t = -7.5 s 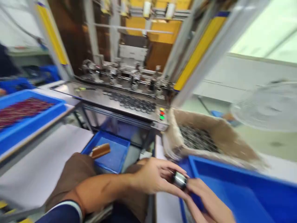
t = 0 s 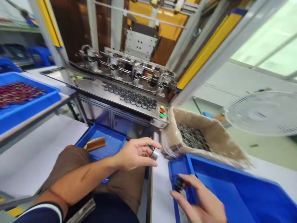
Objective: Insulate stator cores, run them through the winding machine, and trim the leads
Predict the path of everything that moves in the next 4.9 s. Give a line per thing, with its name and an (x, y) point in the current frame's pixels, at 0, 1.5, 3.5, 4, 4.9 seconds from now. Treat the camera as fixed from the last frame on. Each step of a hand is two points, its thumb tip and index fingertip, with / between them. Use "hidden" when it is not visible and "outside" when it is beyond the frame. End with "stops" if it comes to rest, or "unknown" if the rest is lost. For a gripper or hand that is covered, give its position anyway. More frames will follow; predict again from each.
silver stator core: (155, 154) (178, 176) (173, 164) (192, 182) (190, 182)
black plastic insulator ring: (179, 184) (182, 180) (169, 161) (187, 178) (185, 178)
black plastic insulator ring: hidden hidden (192, 178) (197, 187) (196, 187)
left hand: (160, 168)/(161, 148) (185, 196)/(183, 172) (182, 188)/(181, 160) (204, 215)/(195, 177) (205, 221)/(192, 180)
right hand: (178, 188)/(180, 178) (186, 184)/(183, 173) (203, 182)/(196, 175) (207, 189)/(204, 184) (203, 192)/(199, 183)

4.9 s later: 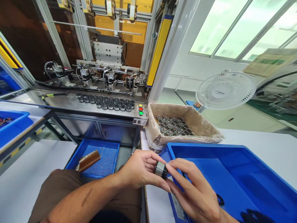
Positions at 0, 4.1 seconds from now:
left hand: (171, 201)/(165, 166) (129, 162)/(129, 141)

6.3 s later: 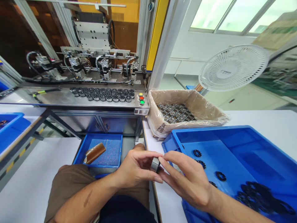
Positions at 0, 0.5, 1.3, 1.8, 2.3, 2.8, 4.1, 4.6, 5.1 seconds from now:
silver stator core: (155, 165) (148, 146) (146, 153) (158, 164) (155, 163) (155, 165) (157, 167) (108, 127) (83, 99)
black plastic insulator ring: (159, 167) (148, 150) (143, 153) (152, 164) (150, 163) (151, 164) (152, 167) hidden hidden
black plastic insulator ring: hidden (205, 144) (166, 162) (163, 166) (160, 165) (161, 166) (161, 169) hidden hidden
left hand: (164, 187)/(164, 157) (150, 148)/(153, 141) (155, 165)/(158, 146) (167, 179)/(167, 154) (164, 180)/(165, 154) (164, 183)/(165, 154) (164, 186)/(167, 156) (110, 129)/(112, 119) (86, 95)/(84, 92)
right hand: (163, 169)/(158, 162) (200, 146)/(204, 145) (174, 154)/(170, 155) (168, 163)/(160, 159) (166, 167)/(160, 160) (169, 167)/(161, 159) (166, 170)/(158, 163) unknown

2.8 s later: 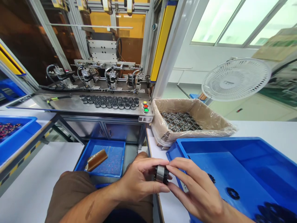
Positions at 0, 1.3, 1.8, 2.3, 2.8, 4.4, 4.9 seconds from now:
silver stator core: (160, 173) (161, 176) (113, 133) (90, 105) hidden hidden hidden
left hand: (170, 194)/(170, 163) (170, 196)/(172, 165) (115, 135)/(117, 126) (93, 102)/(92, 99) (93, 107)/(88, 104) (94, 170)/(96, 162) unknown

